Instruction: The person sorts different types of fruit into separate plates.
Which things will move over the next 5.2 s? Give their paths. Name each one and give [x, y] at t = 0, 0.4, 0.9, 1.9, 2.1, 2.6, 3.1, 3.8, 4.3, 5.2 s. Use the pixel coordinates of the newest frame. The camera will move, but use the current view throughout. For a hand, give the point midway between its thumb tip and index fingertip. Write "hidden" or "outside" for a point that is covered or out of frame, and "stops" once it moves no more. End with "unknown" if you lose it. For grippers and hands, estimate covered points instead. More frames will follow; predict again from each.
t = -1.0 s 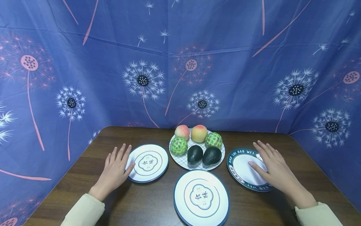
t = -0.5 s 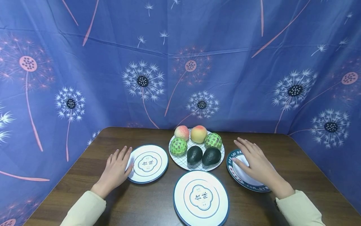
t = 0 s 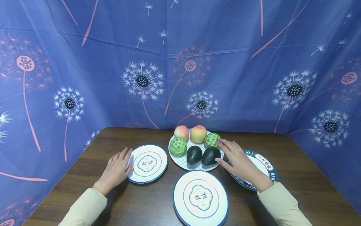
dark green avocado: [194, 155] [194, 155] [194, 155] [192, 156] [192, 155] [192, 155] [192, 156] [192, 155] [188, 153] [169, 157]
right hand: [220, 152] [209, 154] [199, 156] [195, 157] [194, 158] [194, 158] [193, 159] [193, 159] [190, 156] [171, 159]

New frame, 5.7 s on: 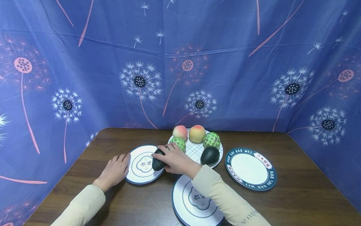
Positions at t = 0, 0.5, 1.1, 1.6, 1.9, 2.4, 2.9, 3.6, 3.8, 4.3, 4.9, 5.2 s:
right hand: [160, 163] [156, 165] [155, 164] [155, 164] [155, 163] [156, 163] [163, 158] [184, 156] [190, 157] [202, 158] [207, 160] [208, 160]

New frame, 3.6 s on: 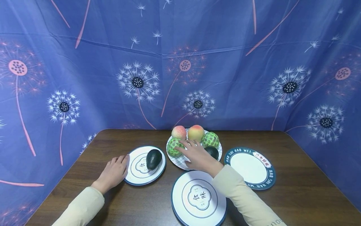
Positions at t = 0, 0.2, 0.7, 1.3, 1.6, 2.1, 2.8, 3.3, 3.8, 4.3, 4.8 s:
dark green avocado: [212, 153] [212, 153] [212, 153] [206, 157] [206, 157] [206, 157] [205, 156] [198, 153] [188, 151] [176, 150] [160, 151]
right hand: [183, 157] [189, 157] [201, 158] [207, 160] [207, 160] [208, 159] [208, 159] [201, 155] [192, 153] [180, 152] [164, 152]

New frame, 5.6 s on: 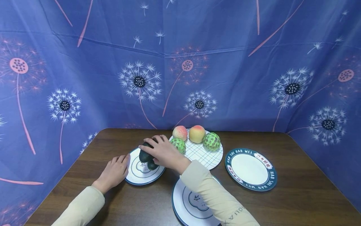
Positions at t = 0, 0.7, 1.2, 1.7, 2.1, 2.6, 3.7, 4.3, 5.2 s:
dark green avocado: [147, 153] [137, 158] [136, 162] [137, 164] [137, 163] stops
right hand: [148, 155] [137, 161] [136, 165] [138, 165] [138, 165] [139, 164] [148, 157] [172, 153] [204, 165]

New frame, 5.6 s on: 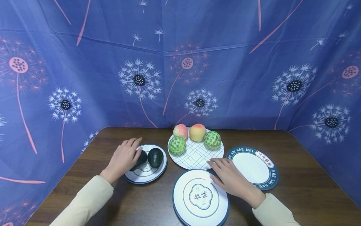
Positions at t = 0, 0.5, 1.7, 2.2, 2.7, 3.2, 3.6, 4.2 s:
left hand: [144, 144] [159, 144] [178, 143] [180, 145] [181, 147] [181, 148] stops
right hand: [213, 171] [216, 180] [219, 186] stops

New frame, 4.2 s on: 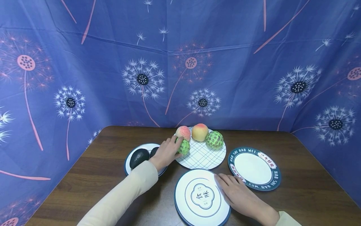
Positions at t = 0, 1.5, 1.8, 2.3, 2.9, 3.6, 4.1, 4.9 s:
bumpy green custard apple: [183, 147] [204, 169] [205, 176] [208, 179] stops
left hand: [186, 148] [208, 171] [211, 178] [213, 181] [214, 180] [214, 164] [212, 151] [217, 144]

